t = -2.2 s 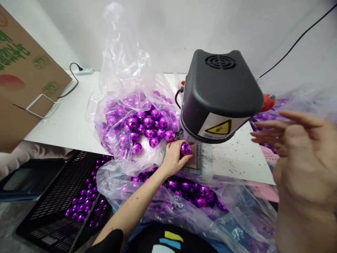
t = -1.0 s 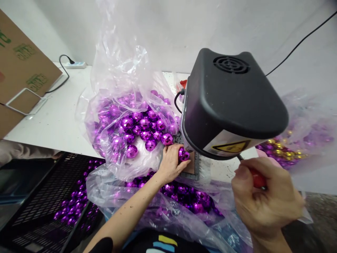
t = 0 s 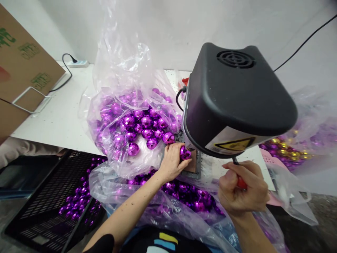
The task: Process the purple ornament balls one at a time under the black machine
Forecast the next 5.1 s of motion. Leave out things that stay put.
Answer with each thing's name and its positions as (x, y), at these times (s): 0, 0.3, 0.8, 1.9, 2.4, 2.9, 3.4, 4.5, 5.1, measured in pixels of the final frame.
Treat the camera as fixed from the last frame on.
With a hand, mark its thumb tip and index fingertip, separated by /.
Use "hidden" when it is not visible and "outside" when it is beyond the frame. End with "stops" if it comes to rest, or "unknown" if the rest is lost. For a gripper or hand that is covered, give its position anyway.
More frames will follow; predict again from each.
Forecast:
purple ornament ball: (185, 153) (185, 153) (185, 153) (185, 152) (185, 153) (177, 175) (174, 197) (176, 192) (188, 188)
drill press lever with red knob: (241, 182) (240, 182) (236, 181) (233, 180) (220, 169) (299, 135) (296, 113) hidden (291, 113)
left hand: (190, 157)/(186, 147) (189, 158)/(187, 147) (189, 158)/(186, 146) (189, 158)/(186, 146) (190, 159)/(186, 147) (183, 182)/(180, 163) (172, 197)/(171, 187) (177, 201)/(175, 188) (178, 175)/(192, 183)
right hand: (222, 170)/(223, 164) (221, 170)/(224, 164) (219, 169)/(222, 165) (219, 168)/(220, 164) (213, 163)/(212, 161) (280, 117)/(263, 122) (279, 96)/(262, 109) unknown

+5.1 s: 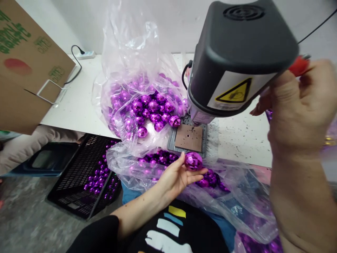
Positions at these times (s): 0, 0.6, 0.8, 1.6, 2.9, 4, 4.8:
purple ornament ball: (193, 161) (233, 162) (219, 177) hidden hidden hidden hidden
purple ornament ball: (175, 122) (175, 122) (175, 122) (176, 122) (183, 133) (190, 133) (191, 134)
drill press lever with red knob: (299, 66) (293, 66) (293, 66) (292, 64) (290, 65) (288, 60) (252, 144)
left hand: (184, 150)/(197, 157) (220, 149)/(234, 159) (220, 166)/(218, 165) (181, 122)/(177, 117) (187, 135)/(184, 124) (196, 137)/(192, 127) (195, 137)/(194, 129)
right hand: (279, 71)/(272, 77) outside outside/(334, 64) (323, 38)/(281, 60) (306, 47)/(271, 72) (289, 42)/(266, 65) (234, 137)/(232, 132)

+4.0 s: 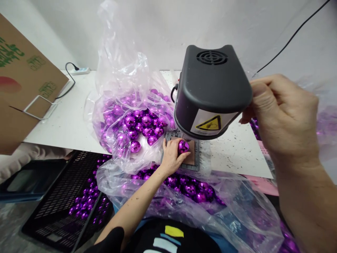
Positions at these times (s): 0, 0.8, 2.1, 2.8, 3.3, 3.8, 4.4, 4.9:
purple ornament ball: (152, 141) (152, 141) (152, 141) (155, 139) (166, 149) (176, 148) (181, 146) (183, 147)
drill press lever with red knob: (252, 95) (236, 163) (265, 105) (264, 96) (264, 97) (264, 96) (263, 96) (265, 99)
left hand: (188, 151)/(184, 141) (188, 151)/(186, 143) (186, 154)/(181, 142) (159, 140)/(153, 138) (160, 143)/(168, 145) (180, 151)/(174, 141) (187, 149)/(182, 141) (188, 149)/(183, 142)
right hand: (248, 84)/(237, 95) (220, 154)/(218, 150) (246, 105)/(240, 108) (242, 85)/(239, 99) (240, 86)/(238, 100) (244, 84)/(239, 99) (244, 84)/(240, 100) (244, 90)/(239, 101)

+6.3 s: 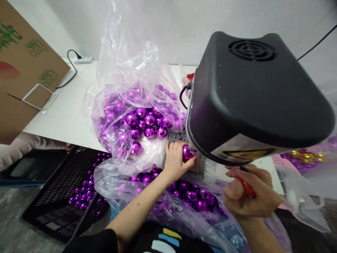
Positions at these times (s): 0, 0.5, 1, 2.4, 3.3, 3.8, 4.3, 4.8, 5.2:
purple ornament ball: hidden hidden hidden (182, 152) (188, 152) (189, 153) (189, 153) (188, 153) hidden
drill press lever with red knob: (246, 186) (303, 154) (317, 115) (324, 114) (312, 155) (257, 188) (259, 188) (262, 188) (334, 138)
left hand: (195, 158)/(190, 147) (193, 156)/(189, 145) (178, 169)/(181, 155) (186, 157)/(182, 145) (192, 158)/(190, 145) (190, 157)/(191, 146) (189, 157)/(191, 148) (190, 158)/(191, 146) (182, 193)/(190, 174)
right hand: (226, 176)/(227, 171) (274, 150)/(264, 142) (290, 103)/(272, 106) (303, 92)/(275, 107) (276, 141)/(272, 135) (234, 175)/(238, 174) unknown

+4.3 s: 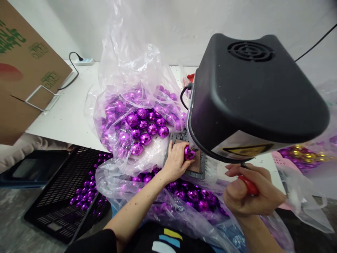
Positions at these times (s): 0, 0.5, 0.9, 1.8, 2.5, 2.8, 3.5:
purple ornament ball: (164, 131) (164, 131) (164, 131) (165, 149) (174, 157) (175, 154) (188, 152)
drill press lever with red knob: (260, 186) (262, 186) (332, 135) (326, 122) (319, 111) stops
left hand: (190, 157)/(192, 147) (191, 158)/(192, 146) (184, 192)/(191, 173) (167, 150)/(163, 138) (180, 162)/(175, 151) (183, 160)/(176, 145) (192, 157)/(190, 144)

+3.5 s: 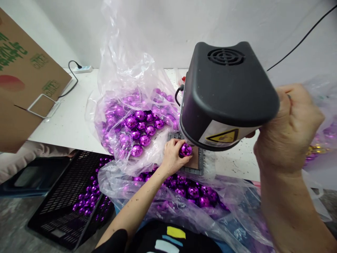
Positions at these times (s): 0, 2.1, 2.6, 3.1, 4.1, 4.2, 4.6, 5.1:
purple ornament ball: (151, 130) (151, 130) (151, 130) (150, 130) (169, 157) (173, 156) (179, 148) (187, 150)
drill press lever with red knob: (284, 103) (227, 170) (296, 129) (294, 122) (291, 108) (291, 109) (290, 107) (289, 105)
left hand: (191, 154)/(188, 142) (192, 155)/(190, 145) (189, 193)/(193, 177) (155, 135)/(154, 129) (166, 148)/(172, 152) (172, 152)/(173, 150) (183, 152)/(180, 141) (191, 155)/(187, 143)
right hand: (276, 90)/(257, 103) (217, 164)/(215, 162) (263, 117)/(255, 116) unknown

